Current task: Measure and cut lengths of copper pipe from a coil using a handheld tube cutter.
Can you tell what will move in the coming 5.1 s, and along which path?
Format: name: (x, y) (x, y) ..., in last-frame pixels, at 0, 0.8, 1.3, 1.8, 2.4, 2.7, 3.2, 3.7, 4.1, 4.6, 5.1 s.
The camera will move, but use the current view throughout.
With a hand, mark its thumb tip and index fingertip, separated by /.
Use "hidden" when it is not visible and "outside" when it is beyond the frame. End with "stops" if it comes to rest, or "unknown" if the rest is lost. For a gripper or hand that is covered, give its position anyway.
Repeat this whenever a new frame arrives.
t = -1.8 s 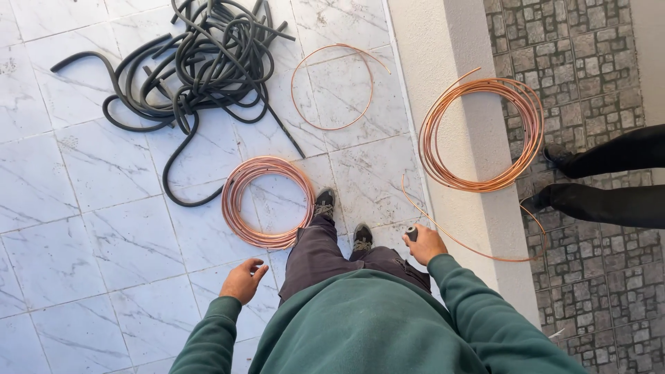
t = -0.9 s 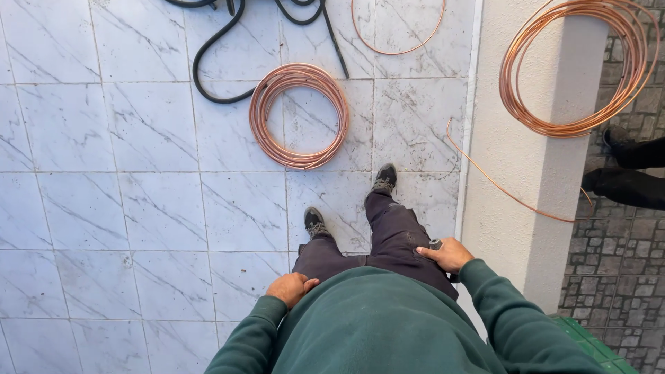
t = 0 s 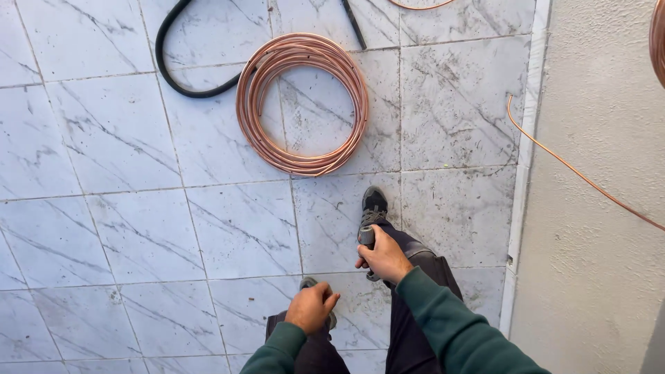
large coil of copper pipe: (302, 105) (315, 120) (314, 117) (303, 116) (299, 123) (273, 129) (247, 140) (275, 154) (290, 148) stops
grey handheld tube cutter: (367, 241) (402, 161) (391, 153) (365, 164) (374, 163) (367, 158) (356, 191) (362, 195) (380, 184) (355, 224) (323, 221)
left hand: (339, 295)/(327, 298) (334, 182)/(329, 170) (340, 187)/(335, 188) (333, 188)/(332, 188) (272, 183)/(266, 180) (255, 188)/(244, 192) (242, 213)/(234, 220) (266, 225)/(256, 223) (301, 213)/(291, 213) (305, 211)/(292, 213) (312, 210)/(291, 217)
right hand: (358, 248)/(362, 242) (392, 146)/(395, 151) (383, 138)/(385, 145) (355, 156)/(359, 156) (367, 154)/(369, 154) (356, 150)/(357, 150) (342, 181)/(347, 175) (350, 190)/(353, 184) (368, 176)/(372, 175) (349, 228)/(357, 224) (328, 222)/(322, 228)

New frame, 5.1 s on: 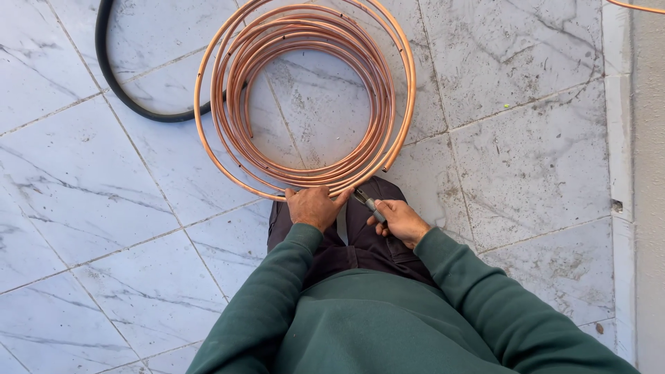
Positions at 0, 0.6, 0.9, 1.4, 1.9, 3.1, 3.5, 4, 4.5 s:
grey handheld tube cutter: (370, 204) (359, 199) (361, 203) (358, 200) stops
left hand: (352, 190)/(324, 209) (348, 190)/(346, 174) stops
right hand: (378, 202)/(370, 214) (363, 207)/(360, 208) (374, 205)/(363, 211) (356, 224)/(364, 197) (357, 227)/(360, 205) (348, 225)/(353, 203) (349, 227)/(358, 202) (353, 222)/(358, 205) (348, 223)/(353, 206)

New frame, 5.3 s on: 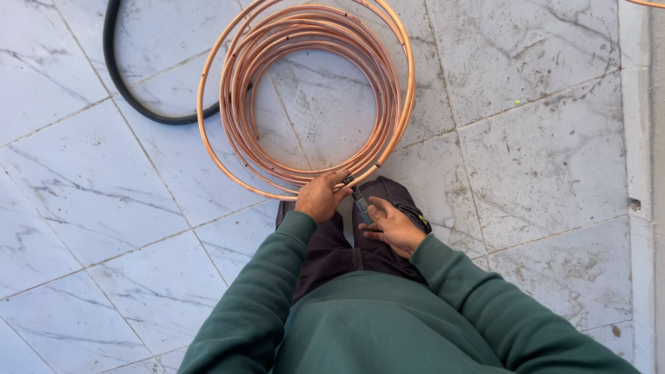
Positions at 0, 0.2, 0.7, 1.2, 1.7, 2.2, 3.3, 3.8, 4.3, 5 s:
left hand: (352, 191)/(348, 173) (350, 192)/(347, 173) (352, 192)/(350, 172) (353, 192)/(350, 174) (353, 194)/(351, 175) (353, 196)/(351, 176) (354, 199)/(354, 179) (354, 200)/(354, 179) (355, 203)/(354, 181) (354, 203)/(346, 196)
right hand: (369, 212)/(367, 205) (364, 217)/(368, 204) (369, 214)/(369, 207) (372, 211)/(366, 207) (369, 217)/(369, 211) (376, 219)/(372, 220) (373, 225)/(371, 215) (350, 229)/(364, 225) (352, 228)/(366, 232) (356, 230)/(367, 233)

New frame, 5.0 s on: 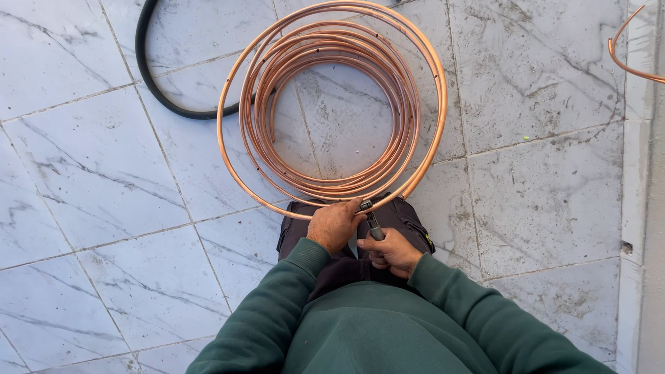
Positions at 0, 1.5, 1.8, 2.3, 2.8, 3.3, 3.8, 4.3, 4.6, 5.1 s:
grey handheld tube cutter: (373, 222) (357, 211) (366, 204) (359, 187) (365, 205) (367, 206) (363, 201) (379, 211) (366, 186) (366, 199)
left hand: (365, 216)/(357, 209) (348, 222)/(345, 215) (363, 219)/(354, 218) (353, 209)/(353, 173) (359, 215)/(361, 185) (356, 214)/(349, 212) (360, 211)/(358, 196) (365, 207)/(356, 193) (365, 214)/(355, 206) (357, 211)/(360, 196)
right hand: (362, 243)/(372, 248) (345, 212)/(355, 189) (341, 175)/(350, 173) (387, 207)/(396, 195) (355, 208)/(356, 188) (354, 210)/(378, 214) (401, 210)/(406, 203) (372, 232)/(382, 222) (363, 195)/(367, 171) (392, 207)/(402, 193)

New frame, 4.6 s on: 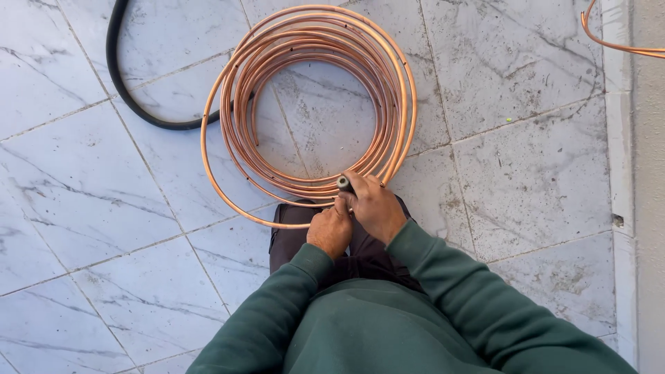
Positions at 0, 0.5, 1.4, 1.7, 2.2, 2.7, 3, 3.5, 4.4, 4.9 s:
grey handheld tube cutter: (345, 187) (349, 198) (349, 203) (355, 203) (373, 209) (355, 202) (357, 213) (349, 192) (341, 180) (360, 212)
left hand: (349, 214)/(338, 207) (342, 212)/(344, 197) (340, 213)/(342, 195) (342, 208)/(343, 189) (354, 208)/(340, 191) (342, 212)/(346, 186) (341, 218)/(343, 198) (344, 210)/(341, 181) (350, 212)/(337, 186) (346, 218)/(351, 197)
right hand: (343, 196)/(345, 171) (375, 205)/(384, 190) (383, 219)/(390, 201) (344, 230)/(363, 219) (372, 223)/(384, 205) (393, 178)/(400, 181) (357, 236)/(366, 222) (352, 152)/(361, 156) (333, 183)/(345, 175) (364, 222)/(363, 211)

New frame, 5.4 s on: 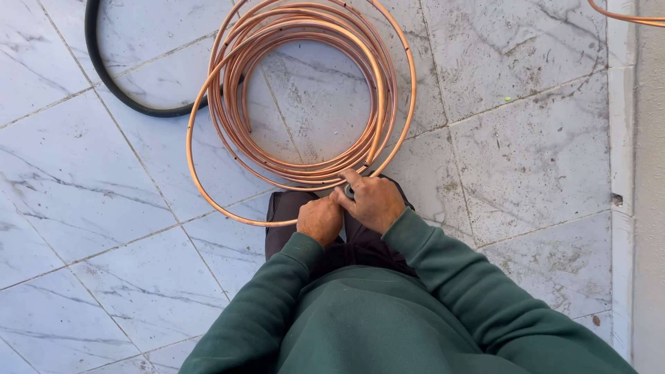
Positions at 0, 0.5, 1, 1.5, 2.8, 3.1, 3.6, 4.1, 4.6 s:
large coil of copper pipe: (304, 96) (304, 93) (291, 97) (285, 107) (268, 114) (290, 111) (282, 112) (300, 111) (311, 105)
grey handheld tube cutter: (350, 190) (428, 204) (401, 166) (404, 166) (445, 157) (437, 151) (446, 125) (398, 183) (425, 154)
single loop of copper pipe: hidden (207, 176) (151, 241) (166, 235) (167, 230) stops
left hand: (342, 205)/(335, 204) (280, 242)/(265, 252) (215, 254)/(216, 256) (257, 209)/(256, 210) (217, 203)/(227, 201) (229, 199)/(231, 185) (243, 206)/(243, 193) (247, 204)/(251, 198) (292, 207)/(297, 201)
right hand: (334, 192)/(345, 176) (417, 195)/(426, 201) (381, 147)/(392, 135) (388, 153)/(398, 144) (433, 147)/(435, 135) (422, 131)/(426, 123) (427, 105)/(431, 88) (383, 182)/(392, 178) (408, 130)/(413, 122)

